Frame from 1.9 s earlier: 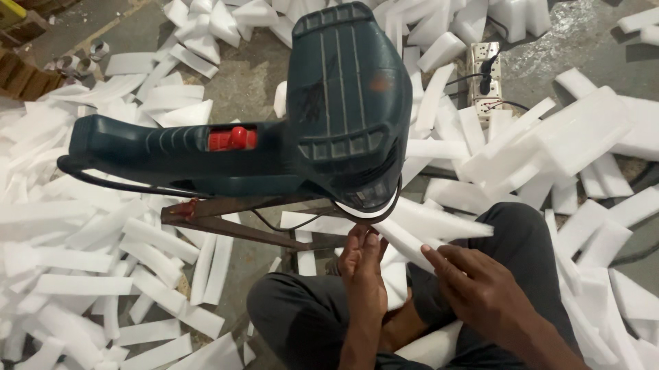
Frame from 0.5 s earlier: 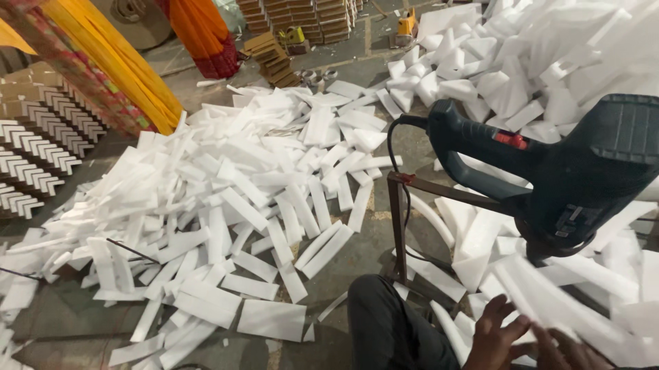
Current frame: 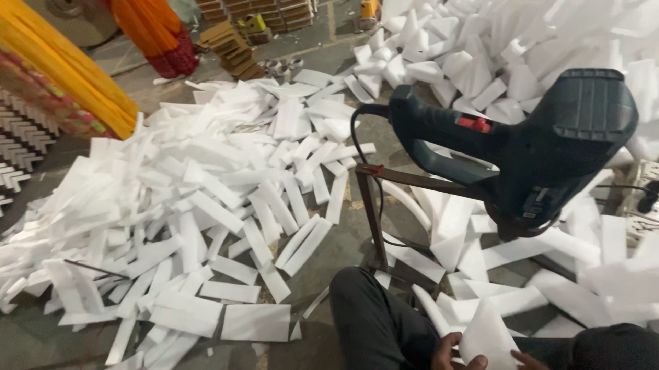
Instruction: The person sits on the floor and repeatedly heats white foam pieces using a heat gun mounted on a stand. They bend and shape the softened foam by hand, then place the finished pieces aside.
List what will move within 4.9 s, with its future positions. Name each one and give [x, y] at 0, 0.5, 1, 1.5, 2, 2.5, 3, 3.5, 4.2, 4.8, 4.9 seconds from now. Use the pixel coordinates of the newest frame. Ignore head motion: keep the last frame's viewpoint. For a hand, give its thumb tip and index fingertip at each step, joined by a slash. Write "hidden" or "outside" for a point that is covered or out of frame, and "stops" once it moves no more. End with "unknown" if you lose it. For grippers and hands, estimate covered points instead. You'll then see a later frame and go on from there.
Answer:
white foam corner protector: [488, 339] [479, 333] [483, 336] [485, 339] [503, 311] [524, 291] [524, 327] [520, 334] [492, 332] [512, 363] [516, 366]
left hand: [482, 351]/[463, 329] [465, 340]/[457, 308] [467, 334]/[462, 302] [461, 335]/[459, 311] [460, 309]/[457, 286] [481, 258]/[485, 270] [471, 296]/[481, 301] [495, 339]/[484, 310] [457, 326]/[466, 309] [468, 331]/[468, 317] [475, 336]/[472, 313]
right hand: [503, 336]/[502, 319] [507, 364]/[494, 347] [499, 365]/[494, 343] outside/[489, 338] [496, 363]/[497, 315] [511, 348]/[514, 298] outside/[514, 330] [540, 353]/[540, 336] [554, 359]/[547, 341] outside/[542, 348] outside/[543, 344]

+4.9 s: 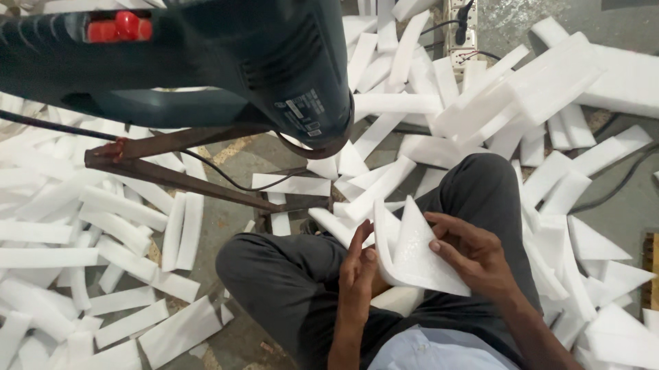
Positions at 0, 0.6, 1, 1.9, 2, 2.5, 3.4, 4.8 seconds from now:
white foam corner protector: [414, 253] [426, 267] [428, 274] [422, 283] [420, 285] [419, 288] [420, 288] [392, 159]
left hand: [371, 249]/[367, 225] [388, 266]/[379, 220] [408, 279]/[384, 226] [405, 294]/[378, 223] [401, 291]/[374, 223] [396, 286]/[371, 226] [339, 281]/[369, 229] [291, 143]/[307, 119]
right hand: [432, 246]/[428, 220] [427, 253]/[419, 213] [428, 266]/[414, 221] [422, 279]/[400, 234] [420, 281]/[397, 236] [419, 283]/[396, 237] [415, 276]/[391, 233] [369, 131]/[369, 124]

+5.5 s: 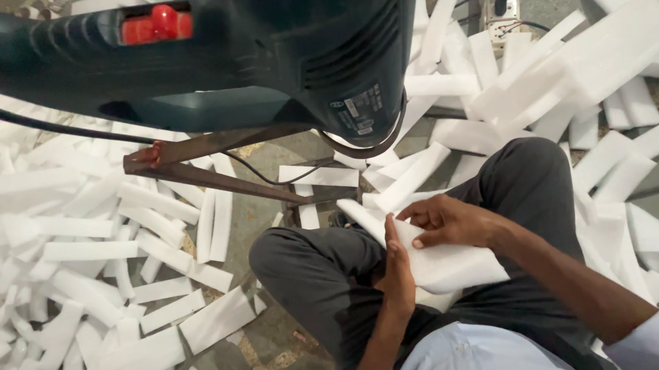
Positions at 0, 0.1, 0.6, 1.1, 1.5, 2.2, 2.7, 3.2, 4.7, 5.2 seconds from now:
white foam corner protector: [445, 261] [449, 266] [407, 245] [414, 202] [428, 176] [412, 228] [504, 275] hidden hidden hidden
left hand: [390, 244]/[390, 217] [393, 246]/[392, 218] [376, 244]/[349, 223] [381, 212]/[363, 187] [380, 171]/[374, 155] [351, 221]/[363, 219] [354, 225]/[362, 222] [354, 223]/[362, 221] [380, 219]/[372, 214] [370, 217]/[364, 210]
right hand: [413, 247]/[399, 219] [414, 252]/[400, 225] [451, 228]/[446, 197] [438, 236]/[449, 188] [452, 209]/[470, 161] [437, 249]/[444, 204] [502, 247]/[503, 236] outside [406, 172]/[404, 170] [393, 188]/[390, 170]

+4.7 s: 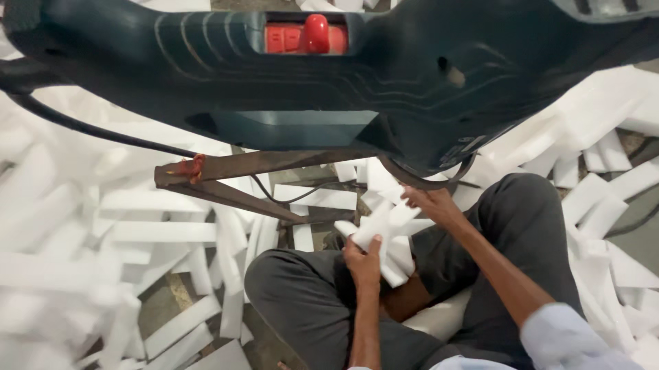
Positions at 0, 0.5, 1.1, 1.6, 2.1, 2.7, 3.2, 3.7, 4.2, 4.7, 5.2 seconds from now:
white foam triangle: hidden hidden [414, 209] [413, 210] [432, 207] [420, 201] [432, 205] [443, 209] [413, 244] [429, 226] [431, 224]
white foam strip: hidden hidden hidden hidden hidden hidden hidden hidden [385, 226] [382, 229] [401, 225]
white foam triangle: [373, 228] [363, 230] [354, 223] [367, 229] [346, 235] [373, 231] [390, 246] [393, 242] hidden hidden hidden
left hand: [378, 238]/[368, 231] [364, 234]/[357, 227] [358, 221]/[349, 217] [357, 235]/[358, 222] [346, 247]/[319, 235] [369, 238]/[349, 226] [382, 245]/[374, 237] [392, 235]/[376, 225] [375, 234]/[396, 226] [373, 231]/[377, 214] [399, 235]/[392, 215]
right hand: [408, 193]/[404, 191] [388, 207]/[387, 189] [402, 216]/[395, 188] [416, 205]/[409, 204] [429, 197]/[433, 195] [413, 214]/[412, 186] [437, 222]/[431, 205] [437, 223]/[441, 201] [406, 242]/[396, 249] [434, 221]/[431, 224] [433, 222]/[434, 224]

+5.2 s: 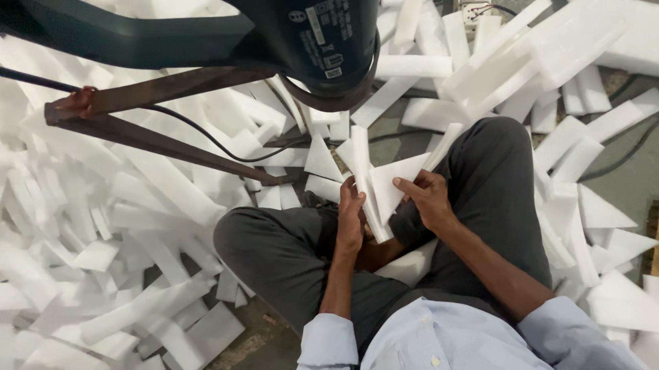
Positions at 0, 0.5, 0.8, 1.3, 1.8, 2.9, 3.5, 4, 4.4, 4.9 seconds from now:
white foam triangle: [395, 183] [406, 182] [409, 186] [405, 187] [409, 200] [410, 188] [407, 192] [404, 194] [400, 207] [404, 174]
white foam strip: [366, 185] [379, 182] [378, 179] [369, 175] [378, 178] [385, 175] [379, 177] [374, 179] [373, 191] [375, 168]
left hand: [362, 194]/[359, 176] [391, 215]/[372, 179] [393, 213]/[372, 178] [375, 203]/[360, 178] [388, 216]/[371, 181] [397, 218]/[376, 180] [387, 214]/[372, 180] [386, 217]/[366, 183] [343, 234]/[361, 192] [327, 212]/[357, 158]
right hand: [396, 181]/[398, 183] [407, 177]/[407, 176] [410, 185]/[409, 186] [411, 232]/[404, 179] [417, 201]/[410, 191] [415, 188]/[415, 180] [409, 195]/[410, 187] [407, 197]/[406, 191] [407, 200]/[402, 199] [414, 168]/[409, 169]

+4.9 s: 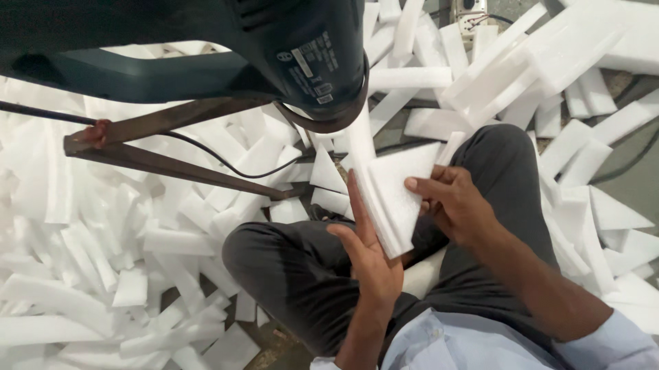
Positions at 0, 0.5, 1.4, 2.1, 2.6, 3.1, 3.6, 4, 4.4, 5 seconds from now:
white foam triangle: [402, 187] [391, 94] [389, 203] [382, 162] [385, 194] [435, 220] [426, 227] [419, 232] [412, 237] [394, 248]
white foam strip: [371, 183] [349, 131] [361, 196] [340, 199] [360, 221] [418, 213] [399, 160] [435, 174] [399, 266] [383, 285]
white foam triangle: [358, 204] [358, 204] [358, 204] [358, 204] [358, 204] [358, 204] [358, 204] [357, 203] [377, 274] [361, 299]
left hand: [325, 229]/[354, 173] [284, 125]/[313, 95] [334, 230]/[351, 194] [277, 237]/[320, 190] [358, 247]/[354, 220] [430, 270]/[405, 231] [374, 201]/[342, 184] [371, 208]/[347, 186] [389, 253]/[381, 228] [364, 265]/[357, 246]
right hand: [410, 181]/[407, 181] [377, 75]/[387, 85] [394, 207]/[392, 201] [378, 182]/[367, 158] [416, 201]/[395, 177] [425, 248]/[432, 248] [402, 175]/[396, 170] [441, 190]/[434, 179] [415, 297]/[408, 267] [451, 252]/[450, 232]

